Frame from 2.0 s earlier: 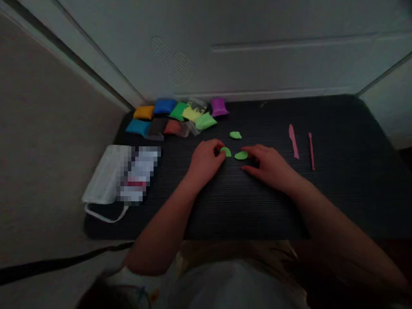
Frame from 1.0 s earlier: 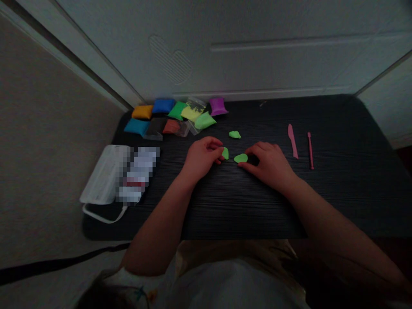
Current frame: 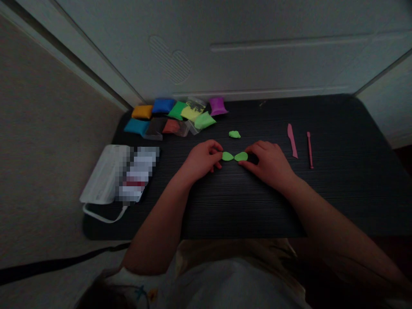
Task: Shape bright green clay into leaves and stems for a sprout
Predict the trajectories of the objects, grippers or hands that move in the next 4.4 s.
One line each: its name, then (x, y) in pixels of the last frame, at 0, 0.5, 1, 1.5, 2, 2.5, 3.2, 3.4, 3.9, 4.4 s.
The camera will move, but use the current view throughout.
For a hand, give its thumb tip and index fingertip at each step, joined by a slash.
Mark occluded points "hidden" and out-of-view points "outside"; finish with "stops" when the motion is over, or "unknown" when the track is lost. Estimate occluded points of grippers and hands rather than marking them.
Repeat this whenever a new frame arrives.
left hand: (223, 156)/(224, 153) (220, 151)/(222, 151) (231, 156)/(233, 150) (231, 156)/(233, 151) (233, 158)/(237, 151) (234, 156)/(237, 149) (236, 155)/(238, 147) (236, 154)/(238, 149) stops

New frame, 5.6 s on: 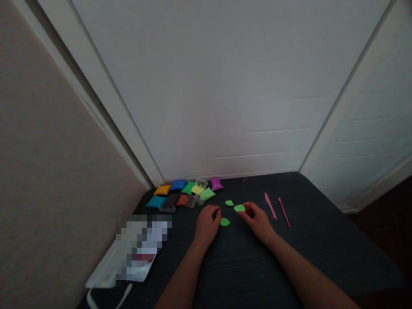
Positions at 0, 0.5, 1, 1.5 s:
larger bright green clay leaf: (239, 208) (245, 217) (285, 234) (253, 170)
left hand: (219, 212)/(222, 210) (230, 232)/(235, 223) (248, 272)/(249, 255) (243, 179)/(246, 178)
right hand: (241, 214)/(242, 209) (245, 220)/(246, 216) (302, 249)/(285, 225) (258, 175)/(255, 170)

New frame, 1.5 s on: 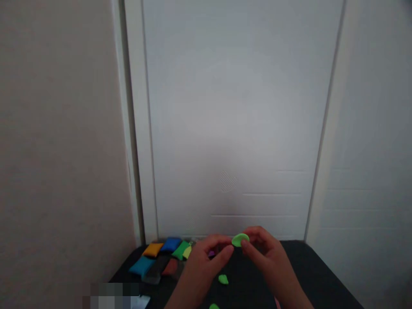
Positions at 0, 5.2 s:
larger bright green clay leaf: (240, 239) (242, 274)
right hand: (243, 245)/(243, 240) (247, 280)/(244, 272)

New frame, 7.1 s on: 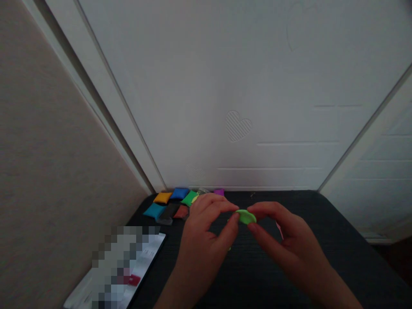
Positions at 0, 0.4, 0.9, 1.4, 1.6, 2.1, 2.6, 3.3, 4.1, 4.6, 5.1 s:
larger bright green clay leaf: (245, 216) (248, 215) (252, 215) (257, 223) (253, 227) (255, 229) (254, 223) (253, 223) (254, 227) stops
left hand: (235, 218)/(239, 213) (236, 217)/(240, 212) (240, 222)/(245, 215) (241, 230)/(250, 225) (244, 233)/(252, 224) (246, 236)/(254, 229) (245, 232)/(251, 225) (243, 231)/(247, 222) (247, 236)/(251, 228) (249, 237)/(258, 228) (250, 234)/(257, 228)
right hand: (253, 231)/(247, 217) (256, 226)/(250, 209) (258, 225)/(253, 216) (260, 235)/(255, 224) (260, 239)/(255, 226) (260, 242)/(252, 228) (259, 236)/(256, 223) (258, 239)/(256, 222) (258, 239)/(253, 230) (263, 236)/(258, 223) (264, 238)/(257, 229)

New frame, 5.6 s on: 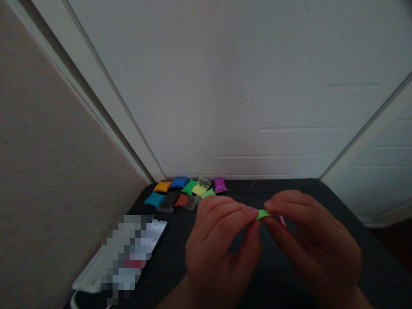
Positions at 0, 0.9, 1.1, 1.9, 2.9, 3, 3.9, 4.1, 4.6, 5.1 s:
larger bright green clay leaf: (263, 214) (259, 212) (260, 213) (261, 216) (262, 222) (266, 226) (266, 225) (257, 219) (253, 211) (255, 215)
left hand: (252, 225)/(262, 218) (250, 226)/(258, 209) (246, 225)/(255, 211) (247, 228)/(255, 216) (248, 226)/(245, 201) (257, 245)/(253, 205) (251, 233)/(249, 206) (246, 227)/(250, 215) (241, 220)/(248, 209) (241, 224)/(250, 214)
right hand: (269, 224)/(268, 210) (268, 224)/(268, 214) (267, 223)/(266, 210) (269, 224)/(270, 213) (265, 245)/(261, 208) (269, 248)/(265, 208) (268, 249)/(261, 216) (267, 234)/(256, 208) (264, 229)/(257, 210) (263, 229)/(257, 212)

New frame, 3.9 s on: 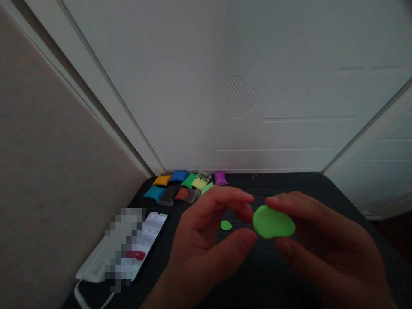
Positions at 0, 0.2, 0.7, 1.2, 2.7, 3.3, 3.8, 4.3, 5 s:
larger bright green clay leaf: (273, 222) (262, 215) (256, 206) (259, 210) (283, 243) (280, 241) (281, 245) (291, 254) (296, 260)
left hand: (256, 231)/(254, 200) (250, 223)/(254, 210) (243, 215)/(251, 204) (243, 219)/(254, 209) (267, 241)/(273, 237) (263, 239)/(272, 238) (262, 242)/(274, 239) (275, 258)/(275, 248) (282, 279)/(274, 261)
right hand: (274, 248)/(267, 212) (272, 230)/(262, 203) (268, 225)/(262, 205) (267, 224)/(262, 207) (280, 258)/(286, 240) (283, 251)/(284, 243) (286, 248)/(283, 242) (290, 263)/(281, 236) (295, 269)/(289, 238)

